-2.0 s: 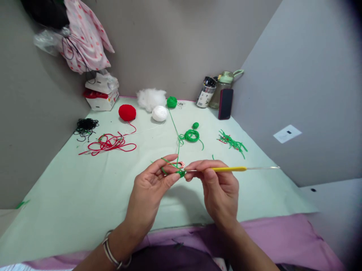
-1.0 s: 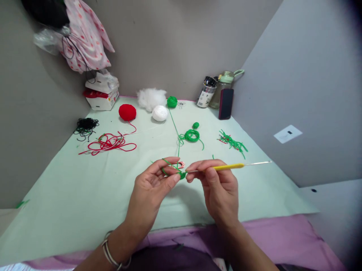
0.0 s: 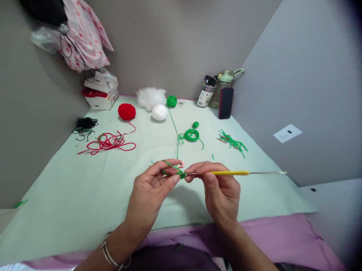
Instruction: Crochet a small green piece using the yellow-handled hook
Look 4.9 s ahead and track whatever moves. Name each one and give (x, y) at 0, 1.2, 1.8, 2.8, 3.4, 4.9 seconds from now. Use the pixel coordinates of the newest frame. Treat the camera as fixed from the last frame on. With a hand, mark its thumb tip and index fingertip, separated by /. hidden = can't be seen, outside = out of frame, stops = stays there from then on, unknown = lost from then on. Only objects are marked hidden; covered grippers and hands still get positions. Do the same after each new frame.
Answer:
yellow-handled crochet hook: (228, 173) (217, 200) (226, 174) (220, 172) (227, 173) (229, 187)
left hand: (181, 173)/(180, 165) (180, 171)/(176, 160) (181, 170)/(180, 157) (187, 178)/(184, 161) (180, 170)/(178, 157) (182, 174)/(180, 162)
right hand: (206, 172)/(196, 174) (189, 183)/(183, 176) (207, 171)/(198, 174) (200, 171)/(192, 173) (202, 170)/(193, 170) (201, 181)/(190, 180)

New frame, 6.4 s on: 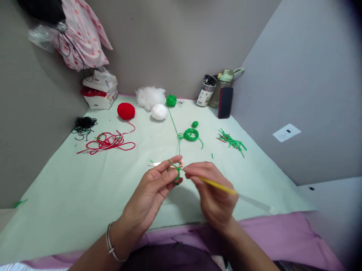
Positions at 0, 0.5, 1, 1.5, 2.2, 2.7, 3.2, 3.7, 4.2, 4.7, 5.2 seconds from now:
yellow-handled crochet hook: (218, 186) (218, 169) (226, 173) (220, 195) (218, 171) (225, 170) (218, 163) (225, 175) (227, 180) (207, 197) (226, 187)
small green crochet piece in progress: (177, 175) (181, 174) (179, 177) (179, 175) (182, 177) (175, 169) (180, 173) (179, 174) (175, 173) (179, 175) (185, 188)
left hand: (181, 168)/(181, 158) (183, 174)/(181, 158) (180, 174)/(180, 162) (180, 171)/(183, 159) (184, 176)/(182, 160) (178, 168)/(178, 158) (181, 171)/(179, 156) (181, 173)/(178, 157) (179, 170)/(179, 157) (183, 169)/(183, 158) (190, 188)/(185, 160)
right hand: (192, 176)/(185, 171) (197, 169)/(190, 168) (203, 172)/(192, 171) (194, 181)/(184, 176) (199, 170)/(190, 172) (200, 168)/(192, 168) (200, 164)/(193, 167) (202, 173)/(190, 174) (202, 175)/(192, 171) (189, 178)/(179, 173) (204, 190)/(196, 188)

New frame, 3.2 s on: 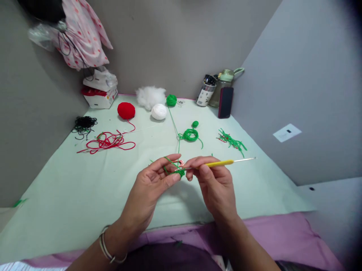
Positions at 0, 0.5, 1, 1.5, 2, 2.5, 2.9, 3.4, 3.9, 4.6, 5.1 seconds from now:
yellow-handled crochet hook: (219, 163) (226, 175) (228, 180) (207, 197) (227, 187) (222, 190) (223, 166) (220, 172) (225, 169) (207, 223) (206, 206)
small green crochet piece in progress: (180, 172) (179, 174) (176, 172) (179, 175) (186, 188) (181, 180) (177, 179) (181, 177) (180, 178) (181, 179) (178, 174)
left hand: (182, 171)/(179, 156) (181, 173)/(179, 157) (179, 170)/(179, 157) (183, 169)/(183, 158) (191, 188)/(185, 160) (185, 177)/(179, 151) (182, 179)/(183, 158) (183, 175)/(179, 158) stops
right hand: (201, 164)/(193, 167) (203, 173)/(191, 174) (203, 175)/(193, 171) (189, 178)/(180, 173) (205, 190)/(197, 188) (193, 182)/(185, 180) (210, 165)/(201, 171) (200, 171)/(191, 172) (206, 169)/(196, 172) (187, 189)/(175, 186) (186, 182)/(175, 176)

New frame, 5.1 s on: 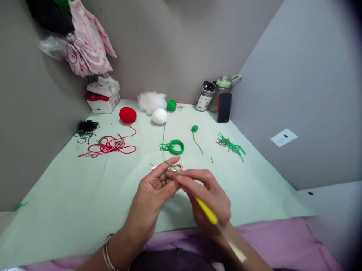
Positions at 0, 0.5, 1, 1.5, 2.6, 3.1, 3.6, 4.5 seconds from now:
yellow-handled crochet hook: (206, 209) (218, 176) (227, 186) (227, 193) (217, 173) (227, 182) (218, 217) (207, 207)
left hand: (183, 177)/(179, 160) (184, 179)/(181, 164) (180, 178)/(178, 163) (179, 173)/(180, 161) (180, 176)/(181, 165) (178, 179)/(180, 168) (176, 179)/(177, 177) (182, 173)/(182, 161)
right hand: (186, 185)/(176, 180) (196, 173)/(189, 173) (204, 182)/(192, 180) (199, 183)/(188, 178) (199, 172)/(191, 174) (205, 179)/(194, 180) (188, 192)/(177, 187) (189, 185)/(179, 181)

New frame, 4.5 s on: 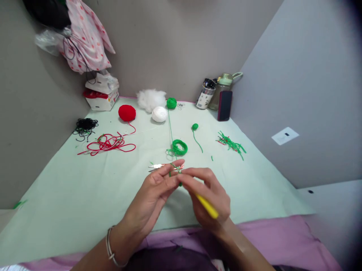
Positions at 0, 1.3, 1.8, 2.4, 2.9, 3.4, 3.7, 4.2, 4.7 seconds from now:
yellow-handled crochet hook: (207, 205) (157, 171) (154, 172) (150, 173) (196, 181) (199, 167) (199, 181) (197, 176) (206, 174)
small green crochet piece in progress: (179, 181) (125, 171) (120, 174) (114, 178) (165, 185) (161, 191) (169, 188) (166, 184) (164, 186)
coil of green yarn: (179, 147) (176, 145) (235, 105) (175, 131) stops
left hand: (182, 171)/(182, 159) (126, 158)/(123, 164) unknown
right hand: (189, 183)/(179, 180) (176, 143)/(179, 144) (242, 99)/(242, 106) (178, 147)/(173, 137) (184, 180)/(172, 179) (190, 167)/(181, 175) (182, 179)/(173, 181) (183, 179)/(174, 179) (192, 174)/(180, 178)

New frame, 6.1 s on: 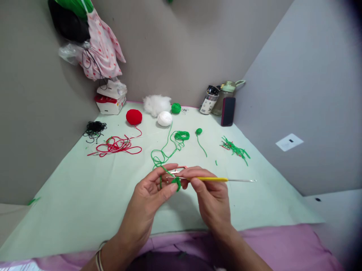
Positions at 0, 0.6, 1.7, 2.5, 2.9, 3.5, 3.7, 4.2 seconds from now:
yellow-handled crochet hook: (212, 179) (213, 177) (213, 171) (195, 226) (217, 195) (213, 184) (213, 175) (219, 213)
left hand: (181, 180)/(179, 167) (181, 180)/(176, 158) (178, 182)/(176, 163) (181, 181)/(179, 164) (184, 183)/(181, 166) (183, 180)/(180, 166) stops
right hand: (192, 177)/(183, 178) (198, 176)/(189, 177) (203, 172)/(193, 177) (184, 198)/(174, 192) (190, 186)/(181, 182) (194, 180)/(185, 180) (200, 174)/(190, 176) (192, 196)/(180, 192)

